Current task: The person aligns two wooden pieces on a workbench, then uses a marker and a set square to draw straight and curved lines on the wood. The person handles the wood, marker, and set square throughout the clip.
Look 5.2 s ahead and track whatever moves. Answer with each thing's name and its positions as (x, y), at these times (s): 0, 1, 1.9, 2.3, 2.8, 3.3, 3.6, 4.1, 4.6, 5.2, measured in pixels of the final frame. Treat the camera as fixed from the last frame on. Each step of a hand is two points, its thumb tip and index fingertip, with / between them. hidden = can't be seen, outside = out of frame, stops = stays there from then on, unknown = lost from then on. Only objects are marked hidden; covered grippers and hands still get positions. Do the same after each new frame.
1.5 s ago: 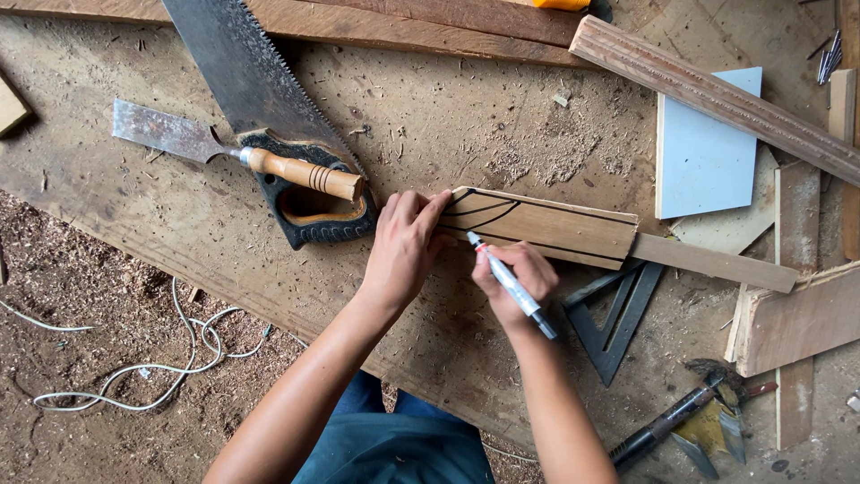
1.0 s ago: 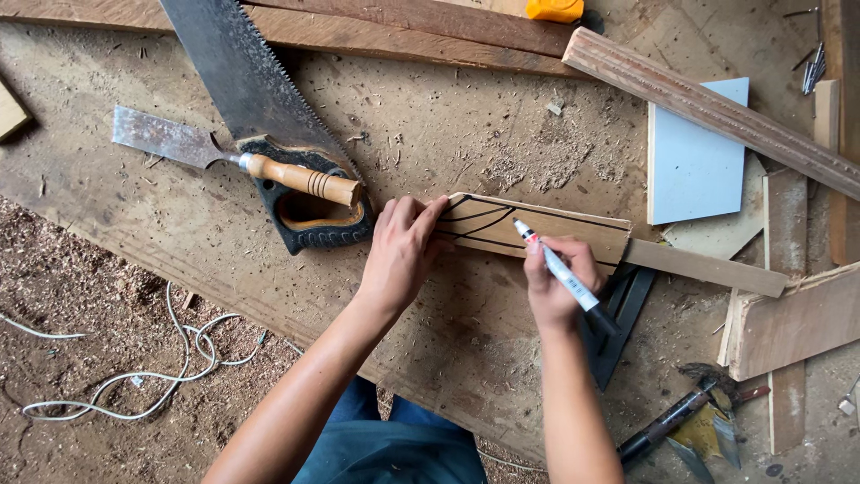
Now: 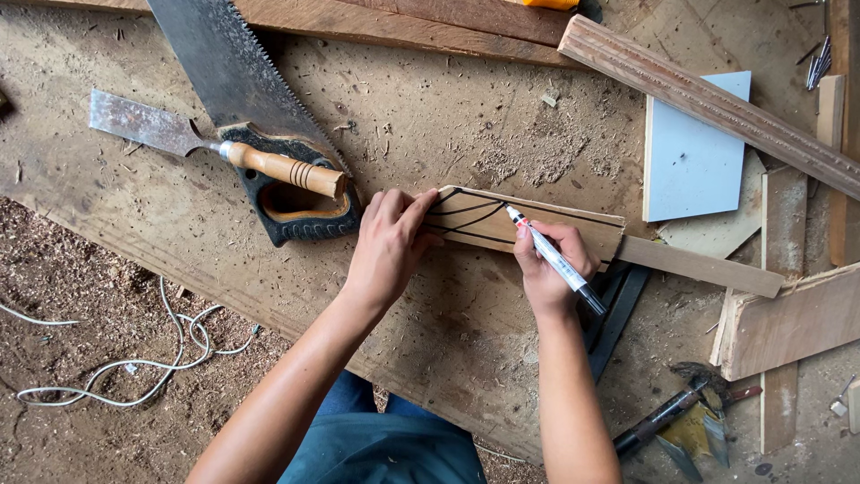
white marker with black cap: (556, 259) (548, 273) (564, 261) (566, 261) (556, 288) (556, 290) (569, 270) (560, 267) (558, 268) (558, 302)
right hand: (521, 226)/(537, 229) (514, 239)/(528, 241) (532, 232)/(541, 233) (530, 229)/(543, 230) (517, 254)/(531, 256) (521, 253)/(535, 256) (537, 235)/(551, 238) (528, 232)/(544, 234) (528, 234)/(542, 236) (525, 265)/(539, 269)

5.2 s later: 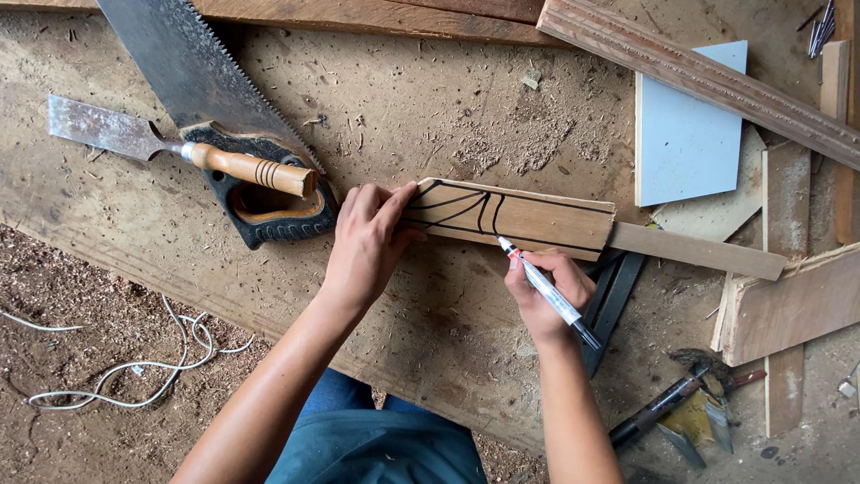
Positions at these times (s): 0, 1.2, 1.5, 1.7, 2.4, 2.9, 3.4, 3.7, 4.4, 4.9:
white marker with black cap: (550, 292) (567, 259) (567, 260) (565, 260) (557, 283) (579, 278) (578, 266) (573, 267) (572, 308) (585, 265)
right hand: (515, 254)/(530, 258) (532, 224)/(550, 225) (531, 225)/(549, 226) (530, 224)/(547, 225) (523, 244)/(539, 248) (547, 241)/(561, 243) (546, 228)/(562, 229) (541, 228)/(557, 230) (543, 268)/(556, 273) (553, 230)/(569, 231)

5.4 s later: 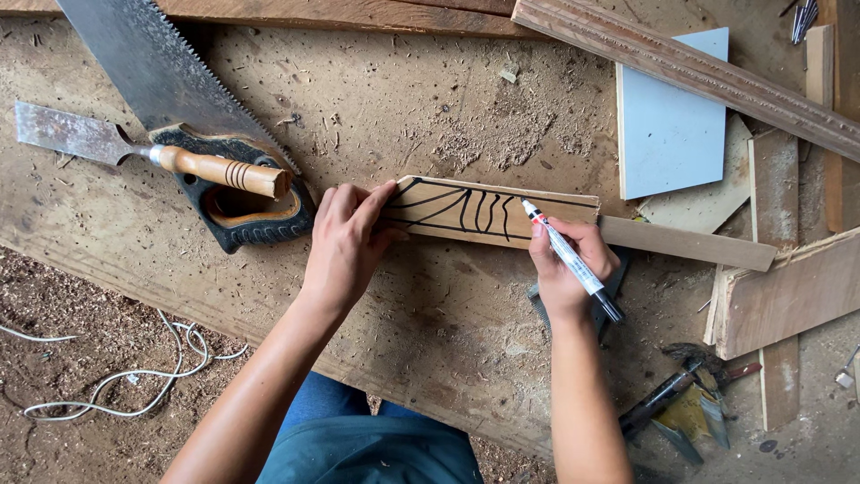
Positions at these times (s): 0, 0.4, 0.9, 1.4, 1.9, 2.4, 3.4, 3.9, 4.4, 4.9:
white marker with black cap: (572, 259) (572, 268) (570, 294) (593, 261) (585, 261) (594, 298) (590, 269) (608, 312) (602, 271) (605, 301)
right hand: (539, 223)/(555, 224) (537, 232)/(554, 232) (536, 256)/(553, 260) (559, 226)/(575, 228) (552, 225)/(568, 226) (559, 258)/(574, 262) (558, 230)/(574, 234) (579, 269)/(592, 272) (574, 232)/(587, 234) (577, 260)/(591, 264)

